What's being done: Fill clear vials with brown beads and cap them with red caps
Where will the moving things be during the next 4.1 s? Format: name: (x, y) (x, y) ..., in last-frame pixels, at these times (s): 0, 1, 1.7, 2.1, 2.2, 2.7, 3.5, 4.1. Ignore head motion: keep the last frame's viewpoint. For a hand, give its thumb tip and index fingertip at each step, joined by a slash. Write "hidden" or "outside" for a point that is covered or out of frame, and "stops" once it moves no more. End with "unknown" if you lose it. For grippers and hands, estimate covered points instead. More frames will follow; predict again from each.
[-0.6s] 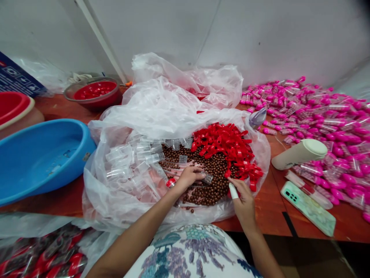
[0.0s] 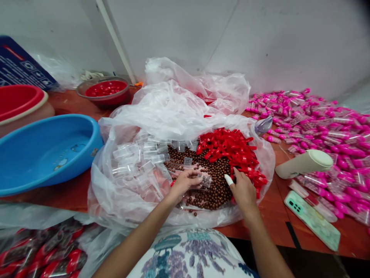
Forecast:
clear plastic vial: (205, 181) (207, 187) (207, 190) (205, 198) (204, 198) (196, 195) (194, 195) (198, 201)
red cap with loop: hidden (223, 184) (212, 180) (208, 185) (205, 186) (198, 185) (198, 185) (202, 192)
left hand: (204, 180)/(202, 175) (206, 193)/(206, 183) (207, 194)/(206, 185) (202, 184)/(208, 184) (200, 181)/(211, 184) (192, 178)/(202, 178) (194, 177)/(204, 176) (200, 186)/(207, 183)
right hand: (231, 177)/(235, 168) (225, 182)/(223, 177) (206, 198)/(212, 175) (205, 203)/(208, 182) (203, 204)/(206, 184) (226, 185)/(217, 179) (199, 205)/(206, 180) (200, 205)/(202, 187)

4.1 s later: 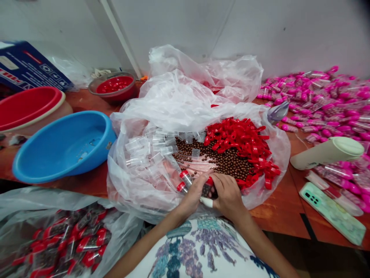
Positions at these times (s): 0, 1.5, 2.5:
clear plastic vial: (206, 190) (198, 188) (198, 188)
left hand: (208, 176)/(215, 173) (218, 167)/(219, 166) (219, 171)/(220, 166)
right hand: (208, 194)/(210, 176) (246, 187)/(239, 176) (241, 184)/(237, 174)

